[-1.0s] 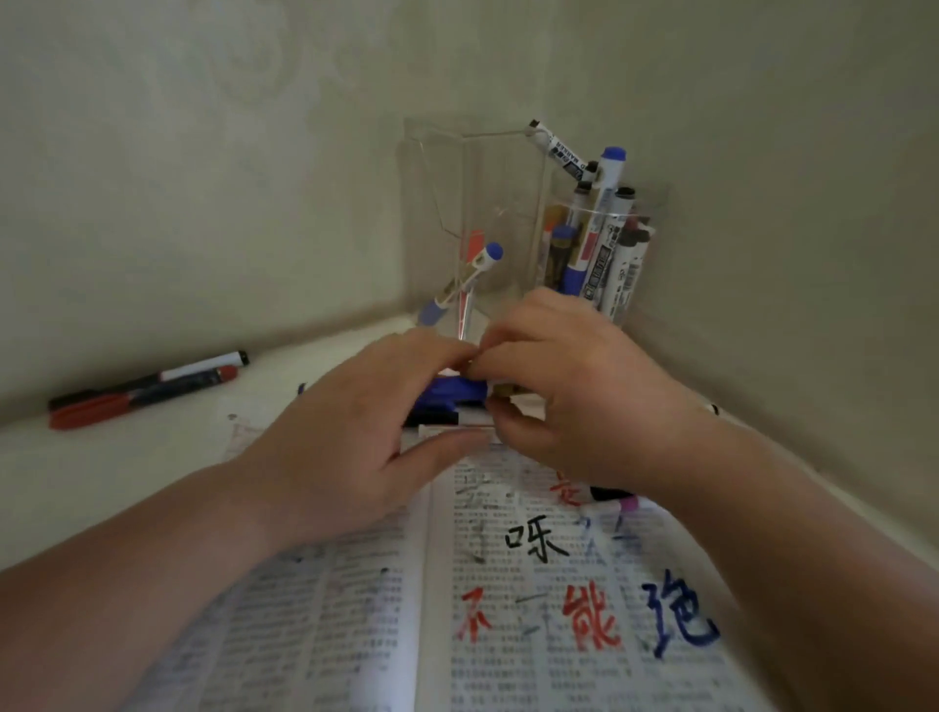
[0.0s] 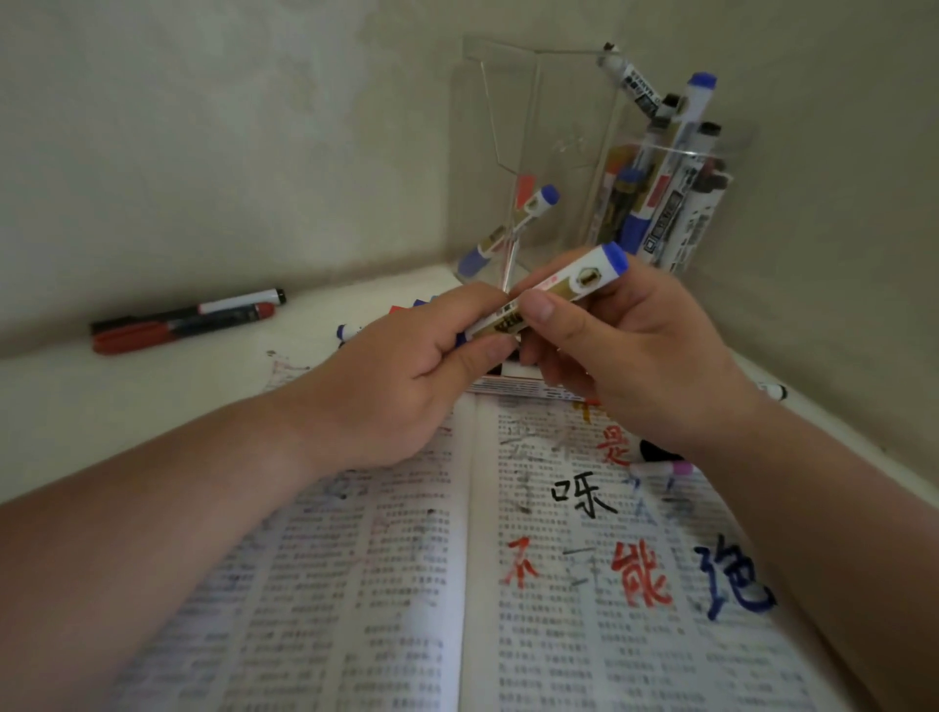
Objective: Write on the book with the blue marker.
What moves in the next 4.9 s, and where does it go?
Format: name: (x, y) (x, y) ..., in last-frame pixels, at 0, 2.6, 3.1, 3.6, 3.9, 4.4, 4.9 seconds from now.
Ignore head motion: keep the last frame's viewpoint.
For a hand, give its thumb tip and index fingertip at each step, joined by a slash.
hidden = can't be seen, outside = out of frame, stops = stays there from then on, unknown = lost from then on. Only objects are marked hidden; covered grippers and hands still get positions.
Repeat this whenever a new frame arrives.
blue marker with gold label: (531, 301) hidden (712, 542) (732, 546) (797, 311) (645, 244) (567, 308)
blue cap of gold-label marker: hidden hidden hidden hidden (493, 387) (486, 346) (461, 307)
left hand: (513, 333)/(554, 297) (520, 654)/(589, 469) (536, 653)/(606, 456) (523, 617)/(584, 420) (489, 407)/(548, 322) (495, 373)/(491, 325) (494, 315)/(503, 315)

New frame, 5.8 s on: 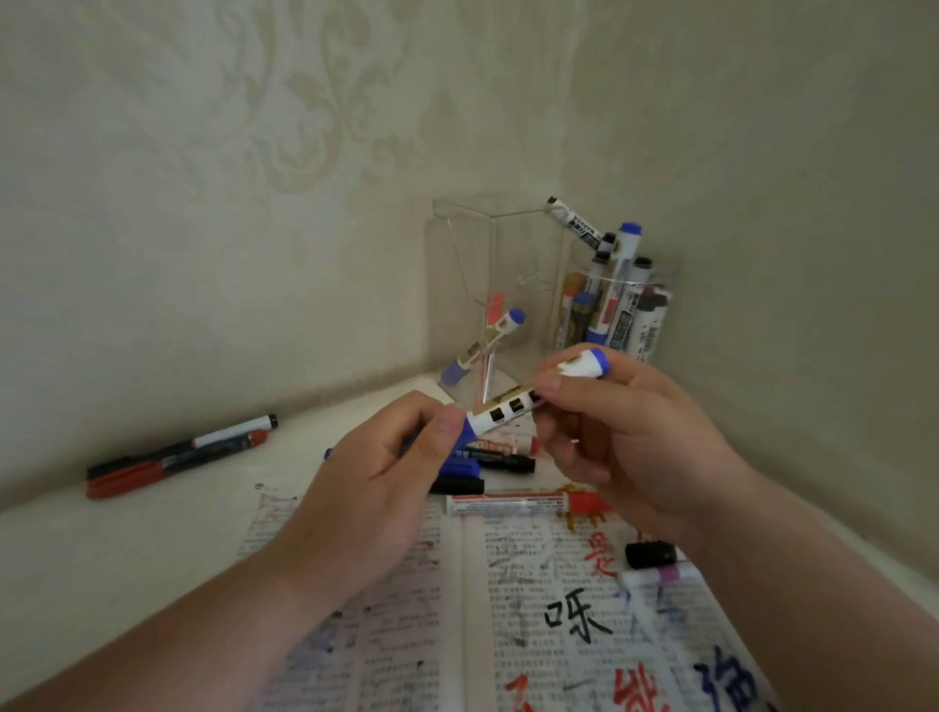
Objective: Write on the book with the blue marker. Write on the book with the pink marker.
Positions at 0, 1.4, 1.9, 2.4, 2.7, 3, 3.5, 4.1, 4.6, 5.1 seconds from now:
blue marker with gold label: (521, 401) (523, 279) (481, 333) stops
blue cap of gold-label marker: (458, 436) (492, 292) hidden hidden hidden hidden hidden hidden hidden hidden
blue whiteboard marker with blue lettering: (440, 467) (440, 467) (440, 467) (440, 467) (419, 464) (413, 465) (413, 462) (469, 443) (511, 450) (680, 544)
blue cap of blue-lettered marker: (461, 467) (461, 467) (461, 467) (461, 467) (456, 464) (454, 463) (450, 452) (390, 439) (431, 473) (470, 507)
thin white and pink marker: (682, 571) (682, 571) (682, 571) (711, 566) (660, 540) (654, 537) (643, 532) (629, 525) stops
clear cap of pink marker: (640, 577) (640, 577) (640, 577) (644, 577) (630, 537) (620, 533) (603, 526) (583, 518) stops
black whiteboard marker with white barrel: (678, 553) (678, 553) (678, 553) (667, 552) (659, 520) (624, 507) hidden hidden hidden (631, 508)
black marker cap: (650, 553) (650, 553) (650, 553) (648, 553) (634, 518) (600, 506) hidden hidden hidden (579, 503)
slim all-black marker: (452, 486) (452, 486) (452, 486) (452, 486) (452, 486) (452, 486) (419, 492) hidden hidden hidden
white marker with black cap and black label: (637, 551) (637, 551) (637, 551) (637, 551) (619, 487) hidden hidden hidden hidden (659, 472)
left hand: (451, 409)/(464, 452) (520, 140)/(459, 177) (527, 234)/(458, 180) (499, 435)/(479, 444) (415, 460)/(428, 448) (430, 461)/(442, 443) (445, 480)/(459, 437) (445, 454)/(435, 434) (493, 477)/(511, 465) (489, 559)/(526, 466)
right hand: (522, 396)/(540, 391) (563, 254)/(576, 225) (577, 405)/(569, 409) (654, 569)/(626, 499) (640, 546)/(628, 503) (604, 517)/(593, 501) (538, 486)/(538, 470) (522, 453)/(504, 399) (506, 458)/(489, 435) (586, 484)/(651, 539)

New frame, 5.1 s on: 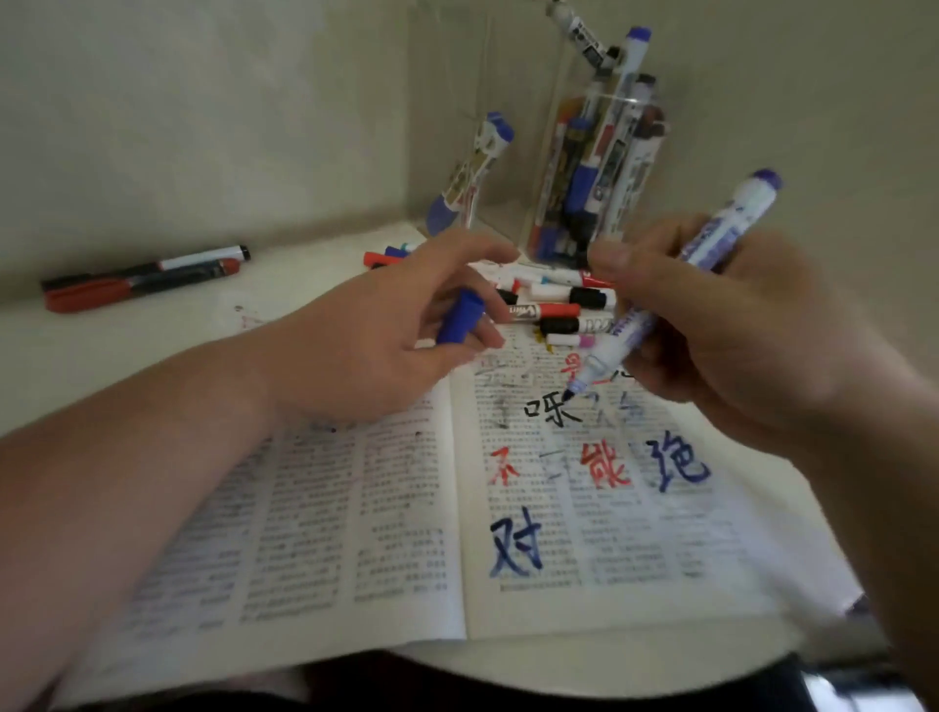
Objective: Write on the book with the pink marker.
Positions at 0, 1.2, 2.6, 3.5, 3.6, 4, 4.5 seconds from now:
blue whiteboard marker with blue lettering: (675, 282) (697, 429) (630, 136) (543, 269) (538, 266) (523, 264) (508, 248)
blue cap of blue-lettered marker: (461, 317) (499, 380) (459, 300) (445, 286) (445, 285) (435, 275) (456, 267)
left hand: (480, 355)/(521, 265) (507, 409)/(531, 359) (481, 310)/(473, 283) (474, 281)/(495, 267) (477, 281)/(495, 264) (475, 275)/(490, 239) (509, 259)/(510, 228)
right hand: (587, 252)/(640, 305) (608, 472)/(622, 482) (565, 167)/(565, 173) (535, 242)/(495, 234) (534, 246)/(519, 234) (526, 220)/(535, 245) (532, 179)/(529, 209)

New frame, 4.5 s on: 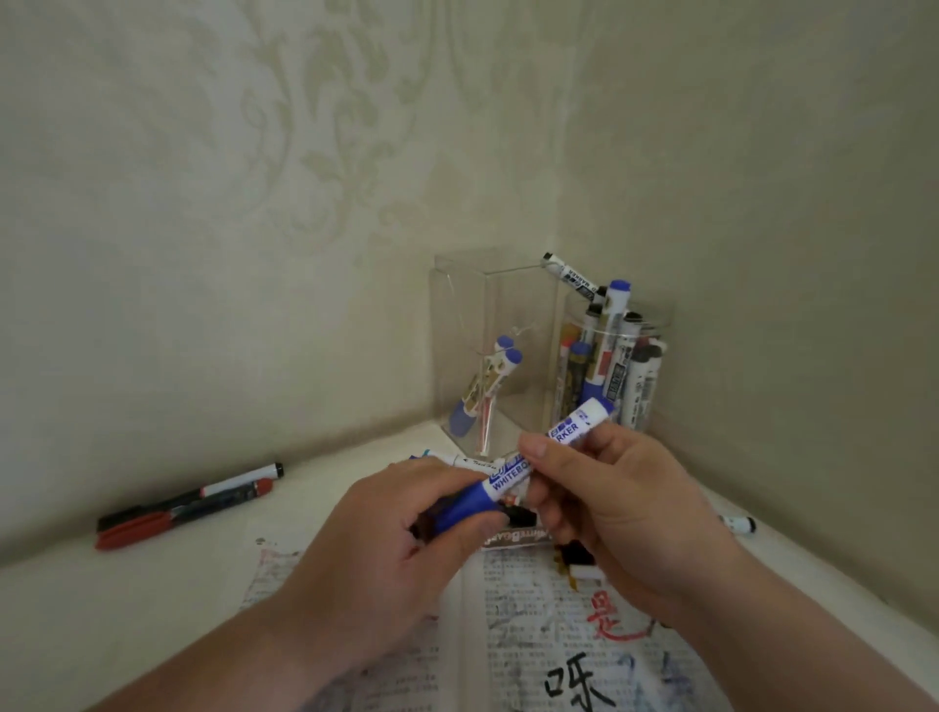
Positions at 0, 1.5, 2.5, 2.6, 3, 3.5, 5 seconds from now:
blue whiteboard marker with blue lettering: (521, 465) (482, 364) (482, 364) (482, 364) hidden hidden hidden
blue cap of blue-lettered marker: (462, 506) (455, 403) hidden hidden hidden hidden hidden
thin white and pink marker: (590, 573) (590, 573) (569, 586) (543, 579) (553, 522) (606, 474) outside
clear cap of pink marker: (582, 571) (582, 571) (509, 574) (499, 566) (472, 527) hidden (524, 637)
left hand: (507, 519)/(510, 476) (520, 226)/(475, 254) (521, 604)/(532, 545) (520, 597)/(534, 552) (503, 533)/(493, 529) (516, 555)/(494, 588) (555, 679)/(547, 657)
right hand: (522, 445)/(524, 469) (531, 349)/(527, 325) (566, 590)/(546, 579) (546, 584)/(531, 578) (587, 566)/(558, 507) (563, 488)/(547, 503) outside

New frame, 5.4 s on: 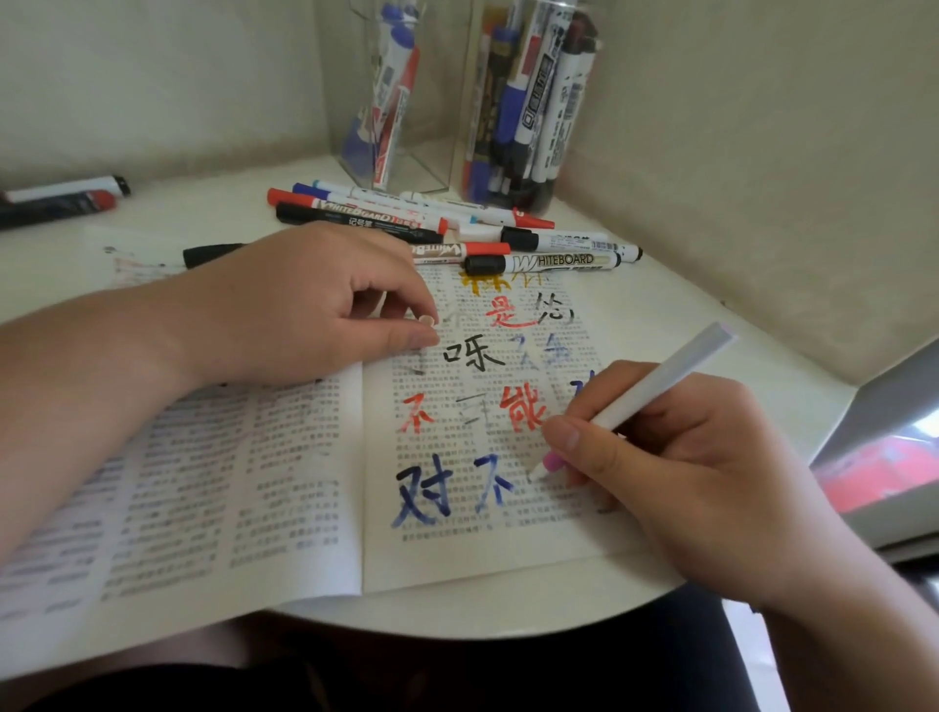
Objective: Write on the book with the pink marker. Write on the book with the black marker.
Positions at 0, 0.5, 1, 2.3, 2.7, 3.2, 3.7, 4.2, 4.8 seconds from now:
thin white and pink marker: (634, 399) (675, 236) (464, 187) (452, 232) (352, 106) outside outside stops
clear cap of pink marker: (427, 323) (425, 324) (414, 305) hidden hidden outside outside stops
black whiteboard marker with white barrel: (546, 261) (546, 261) (546, 261) (546, 261) (546, 261) (529, 260) (513, 259) (496, 258) (445, 255)
black marker cap: (484, 264) (484, 264) (484, 264) (484, 264) (484, 264) (484, 264) (484, 264) (476, 257) (398, 248)
slim all-black marker: (213, 254) (213, 254) (213, 254) (213, 254) (213, 254) (213, 254) (333, 197) (370, 211) (206, 253)
red-capped whiteboard marker: (445, 251) (445, 251) (445, 251) (445, 251) (445, 251) (430, 251) (416, 251) (426, 249) (435, 245)
left hand: (453, 332)/(450, 329) (442, 347)/(436, 332) (435, 325)/(413, 303) (436, 313)/(439, 310) (300, 198)/(283, 191) outside (342, 193)/(335, 194) (369, 218)/(376, 216) (430, 246)/(439, 212)
right hand: (556, 426)/(556, 448) (555, 278)/(582, 289) (411, 231)/(429, 240) (393, 269)/(412, 280) (333, 2)/(374, 38) (81, 149)/(74, 119) (457, 241)/(446, 225) (449, 261)/(424, 227) (444, 259)/(415, 241)

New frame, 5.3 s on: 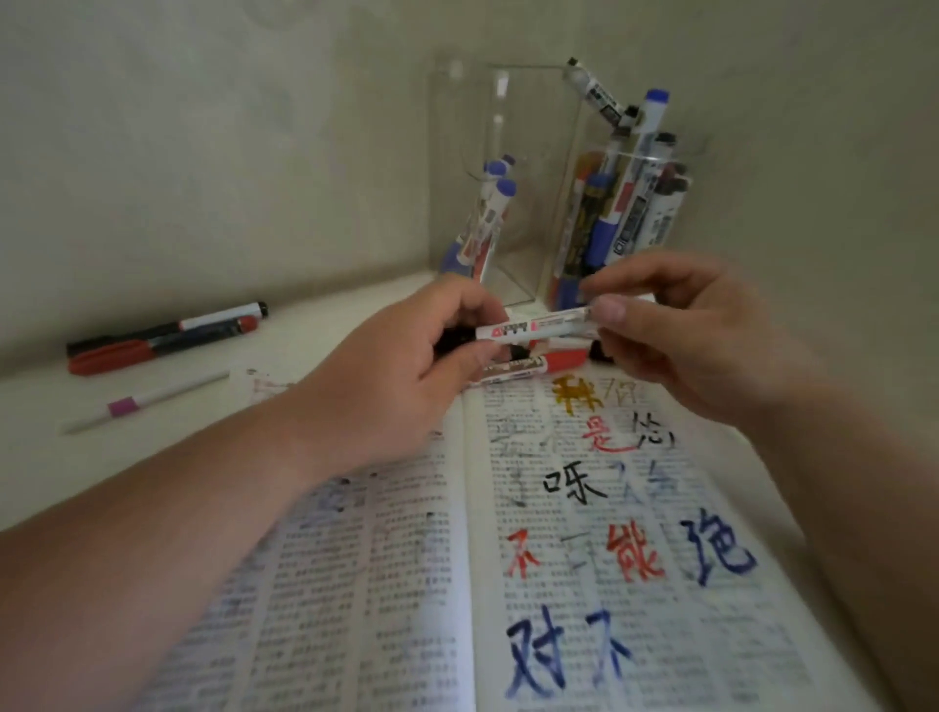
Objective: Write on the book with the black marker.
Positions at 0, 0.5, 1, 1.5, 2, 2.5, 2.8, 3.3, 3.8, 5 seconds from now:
black whiteboard marker with white barrel: (546, 324) (575, 307) (797, 406) (807, 545) (806, 546) (835, 537) (836, 551) (826, 544) (841, 412) (582, 343)
black marker cap: (455, 339) (477, 369) (501, 400) (545, 450) (551, 474) (557, 498) (559, 505) (554, 497) (542, 481) (536, 449)
left hand: (492, 341)/(508, 322) (538, 345)/(563, 332) (498, 406)/(558, 370) (571, 456)/(569, 393) (555, 446)/(576, 437) (559, 497)/(593, 426) (569, 499)/(598, 446) (553, 488)/(592, 437) (547, 478)/(596, 374) (559, 472)/(582, 320)
right hand: (598, 315)/(586, 298) (542, 319)/(534, 319) (746, 401)/(738, 431) (704, 580)/(675, 564) (688, 616)/(682, 590) (701, 602)/(707, 603) (705, 647)/(708, 636) (691, 618)/(696, 615) (664, 477)/(676, 451) (522, 401)/(541, 402)

